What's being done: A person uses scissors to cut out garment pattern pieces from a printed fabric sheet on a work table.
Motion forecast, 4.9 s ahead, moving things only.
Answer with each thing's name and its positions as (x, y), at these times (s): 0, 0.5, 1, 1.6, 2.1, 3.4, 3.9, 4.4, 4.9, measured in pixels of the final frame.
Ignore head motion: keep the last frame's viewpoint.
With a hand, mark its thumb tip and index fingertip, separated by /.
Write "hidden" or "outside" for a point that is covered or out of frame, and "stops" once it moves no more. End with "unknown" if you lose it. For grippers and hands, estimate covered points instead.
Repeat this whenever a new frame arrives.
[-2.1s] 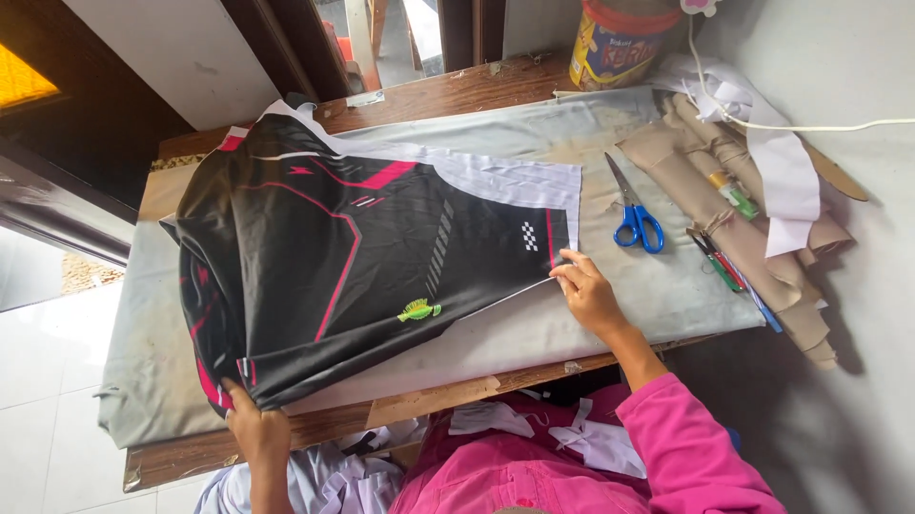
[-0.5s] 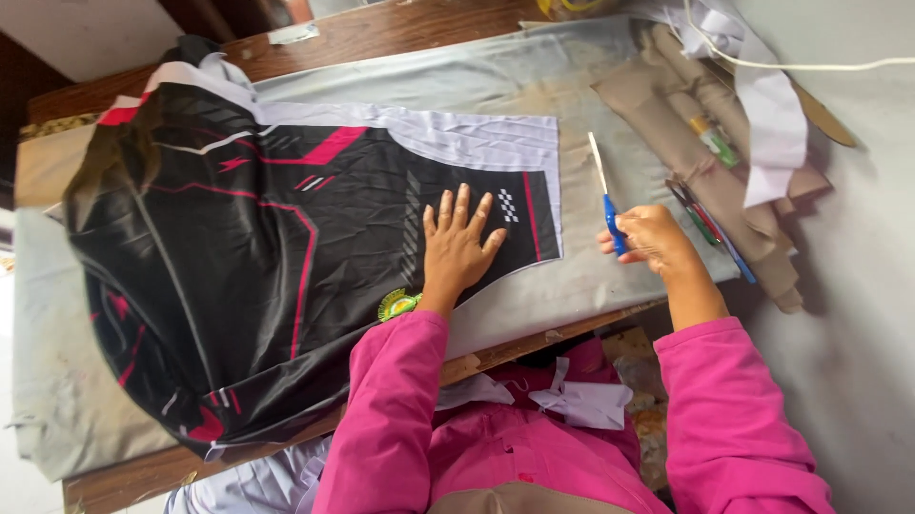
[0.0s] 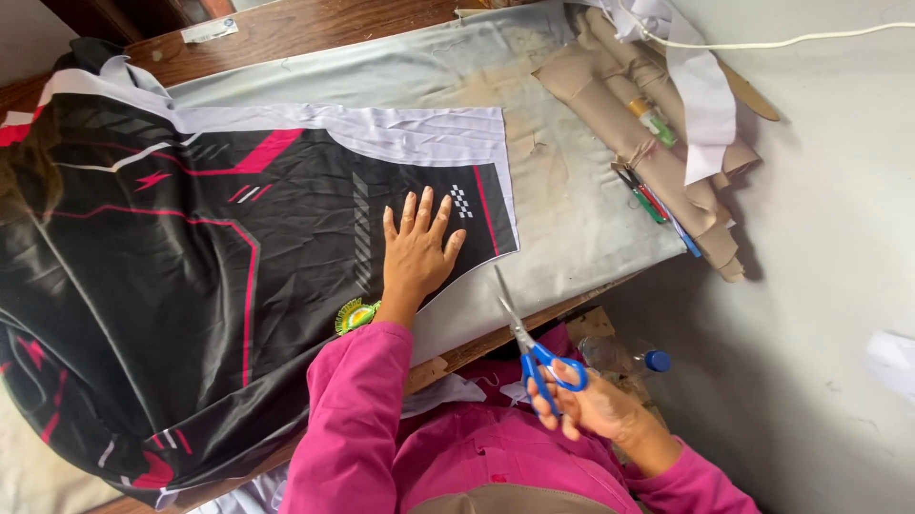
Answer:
blue-handled scissors: (528, 344) (544, 316) (540, 310) (539, 313) (533, 299) (530, 298) (524, 292) (524, 291) (523, 279)
left hand: (461, 233)/(448, 198) (466, 232)/(450, 200) (465, 234)/(449, 201) (484, 237)/(467, 205) (480, 237)/(466, 205) (493, 246)/(466, 206) stops
right hand: (558, 364)/(531, 390) (552, 328)/(540, 355) (542, 325)/(538, 347) (539, 328)/(538, 351) (530, 310)/(529, 336) (528, 309)/(527, 337) (519, 301)/(523, 326) (517, 301)/(521, 325) (515, 287)/(519, 313)

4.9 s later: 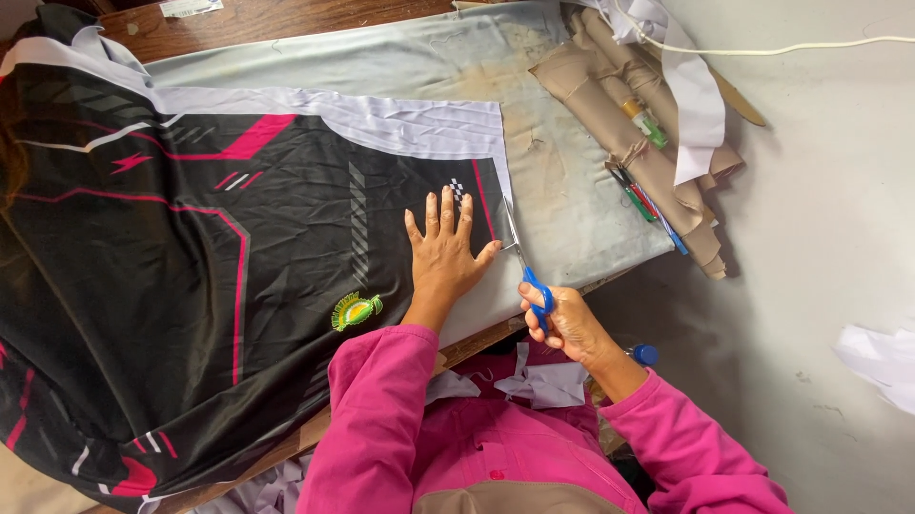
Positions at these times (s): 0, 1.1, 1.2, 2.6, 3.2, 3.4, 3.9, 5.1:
black, pink and white printed fabric: (229, 258) (228, 258) (229, 259) (230, 261) (232, 262) (221, 257) (230, 256) (249, 243)
blue-handled scissors: (528, 273) (522, 245) (521, 241) (514, 226) (516, 225) (558, 208) (602, 181) (602, 181)
left hand: (497, 243)/(468, 198) (499, 244)/(467, 200) (499, 244)/(468, 200) (498, 246)/(469, 201) (501, 248)/(470, 202) (475, 273)/(457, 227) (191, 409)/(53, 462) (7, 221)/outside
right hand: (520, 281)/(522, 306) (516, 252)/(517, 278) (514, 249)/(516, 276) (506, 230)/(511, 255) (505, 233)/(514, 254) (543, 223)/(553, 238) (572, 193)/(570, 192) (469, 227)/(472, 224)

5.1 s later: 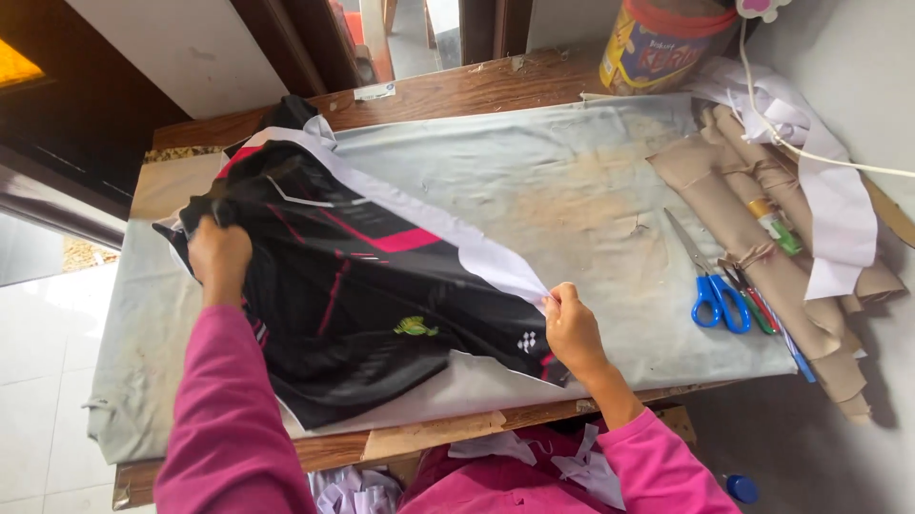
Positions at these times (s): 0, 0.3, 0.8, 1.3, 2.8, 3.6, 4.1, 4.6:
black, pink and white printed fabric: (365, 278) (355, 164) (408, 205) (403, 218) (408, 220) (401, 213) (375, 219) (404, 214)
left hand: (226, 235)/(220, 228) (302, 69)/outside (447, 318)/(412, 314) (432, 338)/(401, 317) (446, 282)/(445, 280) (441, 148)/(432, 156) (368, 193)/(369, 175) (437, 123)/(428, 121)
right hand: (549, 301)/(553, 299) (585, 288)/(573, 296) (538, 324)/(575, 303) (621, 363)/(617, 369) (602, 318)/(605, 318) (587, 313)/(591, 317) (578, 318)/(585, 320) (590, 314)/(594, 318)

